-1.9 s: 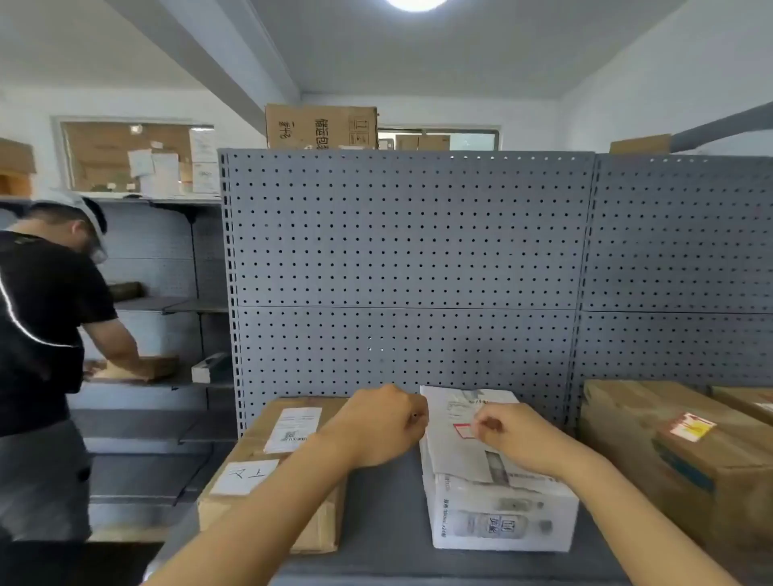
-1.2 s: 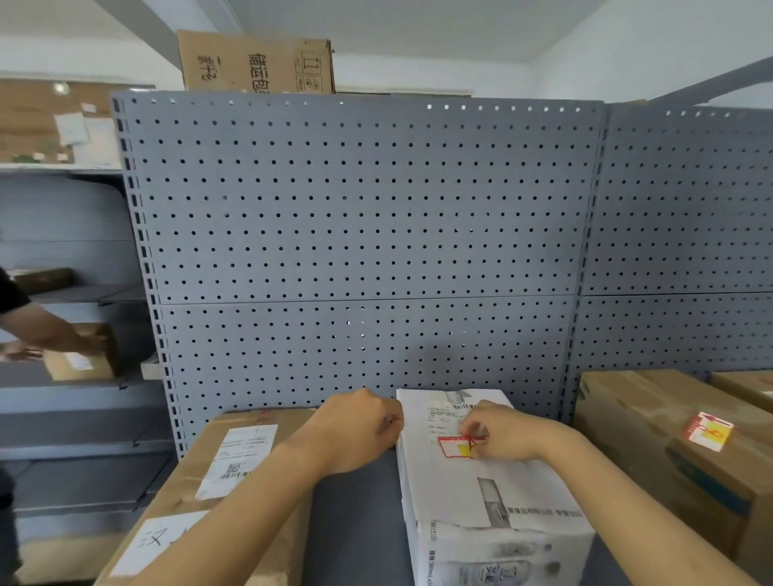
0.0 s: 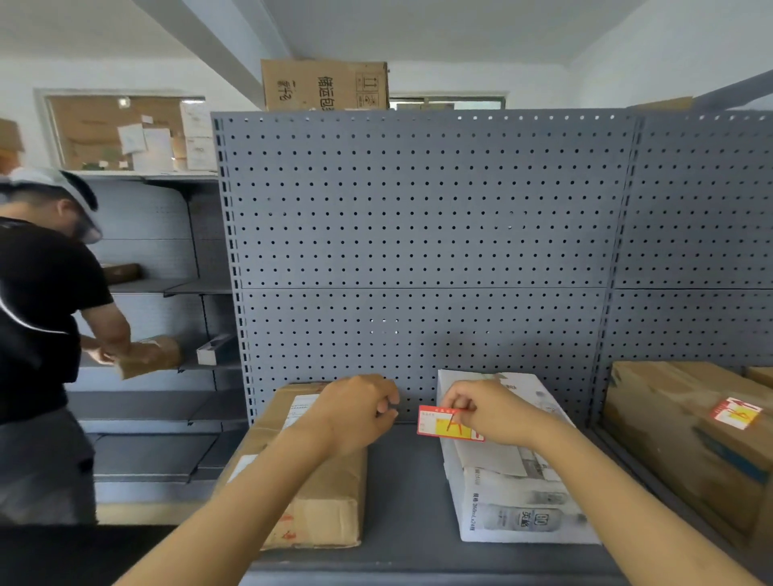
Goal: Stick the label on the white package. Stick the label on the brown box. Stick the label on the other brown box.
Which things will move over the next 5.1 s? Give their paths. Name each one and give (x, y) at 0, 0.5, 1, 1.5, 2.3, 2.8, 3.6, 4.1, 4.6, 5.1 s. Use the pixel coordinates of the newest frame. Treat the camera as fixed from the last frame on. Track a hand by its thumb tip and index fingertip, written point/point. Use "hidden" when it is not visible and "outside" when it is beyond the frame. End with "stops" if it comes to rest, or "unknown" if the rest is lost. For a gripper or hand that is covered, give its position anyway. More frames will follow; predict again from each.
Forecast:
red and yellow label marked A: (449, 424) (365, 513) (315, 547) (295, 545) (300, 576) (301, 576) (273, 574) stops
red and yellow label marked B: (736, 413) (736, 413) (736, 413) (736, 413) (736, 413) (736, 413) (736, 413) (736, 413) (736, 414) (715, 420)
left hand: (395, 402)/(399, 396) (297, 497)/(310, 494) outside/(287, 567) outside/(287, 580) outside outside (441, 530)/(456, 538) (700, 454)/(712, 455) (699, 383)/(686, 388) (696, 375)/(683, 381)
right hand: (456, 414)/(443, 412) (372, 507)/(357, 505) (320, 551)/(309, 546) (292, 557)/(291, 549) (293, 561)/(272, 554) (298, 556)/(284, 550) (496, 526)/(477, 518) outside/(760, 486) (772, 410)/(747, 403) (751, 419)/(712, 397)

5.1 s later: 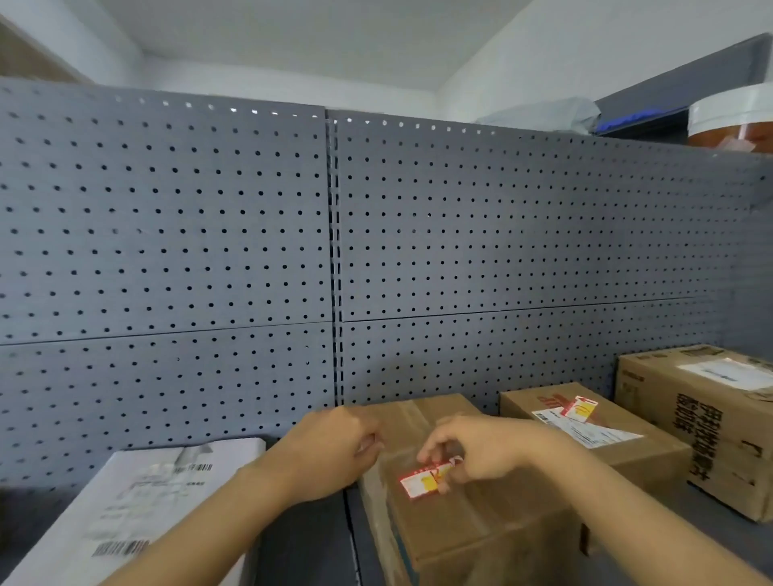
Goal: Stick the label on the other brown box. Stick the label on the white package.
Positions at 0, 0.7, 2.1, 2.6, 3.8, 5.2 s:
red and yellow label marked B: (429, 478) (389, 485) outside outside outside outside
left hand: (381, 437)/(375, 443) (347, 470)/(350, 471) outside outside outside outside
right hand: (435, 486)/(412, 457) (388, 473)/(384, 473) outside outside outside outside

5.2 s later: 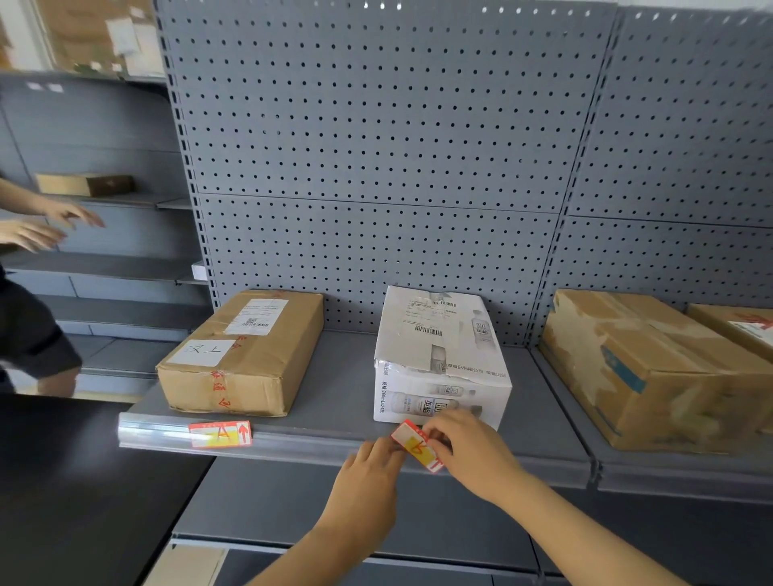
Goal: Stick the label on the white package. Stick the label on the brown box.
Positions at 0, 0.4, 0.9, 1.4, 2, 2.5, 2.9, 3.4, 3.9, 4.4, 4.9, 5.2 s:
red and yellow label marked C: hidden hidden outside outside outside outside outside (770, 469) (725, 465) (713, 474) stops
left hand: (385, 473)/(410, 437) (415, 519)/(433, 505) (639, 475)/(640, 478) outside outside outside outside (672, 507)/(685, 491) (654, 520)/(667, 502) (660, 516)/(676, 498) (673, 507)/(690, 497) (724, 491)/(742, 485)
right hand: (426, 439)/(421, 432) (476, 445)/(463, 437) (722, 503)/(701, 493) outside outside outside outside outside (744, 458)/(733, 454) (721, 458)/(698, 444) (750, 454)/(728, 445) outside

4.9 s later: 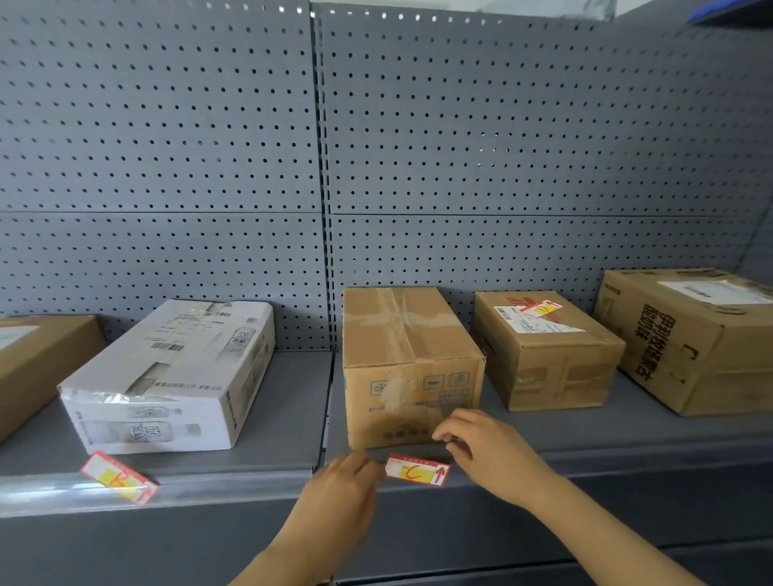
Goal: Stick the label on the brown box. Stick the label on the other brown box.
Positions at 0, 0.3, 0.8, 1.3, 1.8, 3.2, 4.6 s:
red and yellow label marked D: (541, 309) (541, 309) (541, 309) (542, 306) (526, 317) (575, 315) (607, 442)
left hand: (367, 505)/(381, 493) (414, 481)/(426, 472) (559, 397)/(561, 393) (558, 309)/(557, 304) (540, 290)/(533, 281) (551, 305)/(553, 305) (563, 489)/(575, 465)
right hand: (445, 439)/(430, 432) (479, 444)/(465, 437) (575, 383)/(561, 378) (571, 312)/(561, 310) (538, 305)/(521, 296) (582, 308)/(574, 307) (617, 442)/(613, 439)

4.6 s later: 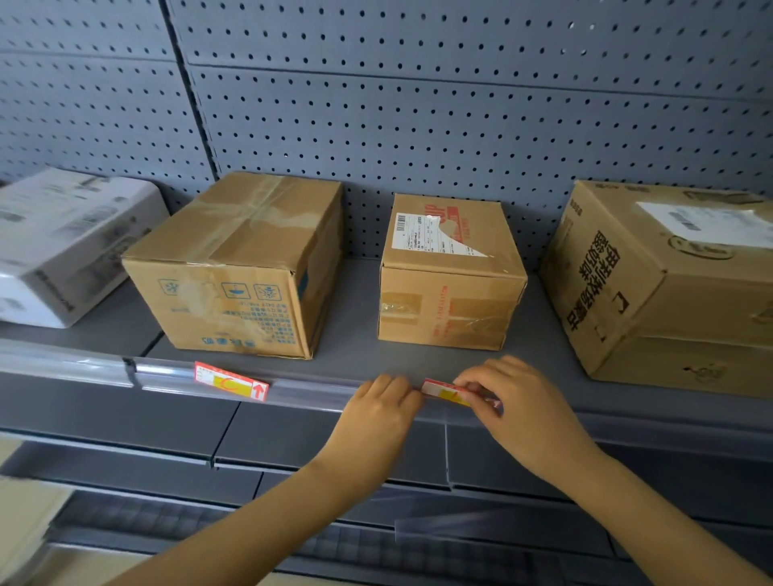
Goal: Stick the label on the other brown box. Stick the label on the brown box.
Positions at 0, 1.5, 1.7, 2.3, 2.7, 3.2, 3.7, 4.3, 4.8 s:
red and yellow label marked E: outside outside outside outside outside outside outside (754, 422) (739, 413)
left hand: (396, 432)/(415, 411) (661, 279)/(688, 276) outside outside outside outside outside (658, 445)/(672, 419) (672, 444)/(690, 413)
right hand: (464, 398)/(458, 393) (704, 323)/(685, 318) outside outside outside outside outside (764, 422)/outside (758, 418)/(751, 408)

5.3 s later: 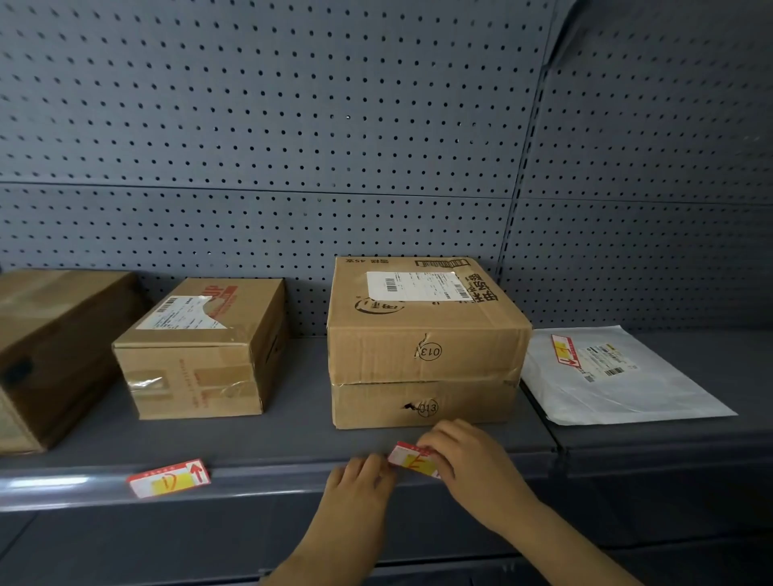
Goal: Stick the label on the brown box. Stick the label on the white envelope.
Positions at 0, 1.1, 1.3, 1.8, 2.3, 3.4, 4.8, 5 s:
red and yellow label marked F: (565, 352) (565, 352) (565, 352) (555, 354) (638, 366) (670, 441) (672, 455) (672, 455)
left hand: (380, 492)/(402, 448) (567, 432)/(569, 438) (589, 396)/(598, 397) (588, 386)/(585, 375) (631, 427)/(627, 437) (645, 542)/(645, 496) (598, 517)/(587, 502) (538, 554)/(524, 538)
right hand: (431, 457)/(417, 447) (598, 386)/(590, 375) (588, 351)/(583, 342) (546, 349)/(565, 341) (643, 361)/(633, 353) (685, 437)/(669, 423) (638, 474)/(635, 464) (608, 488)/(606, 479)

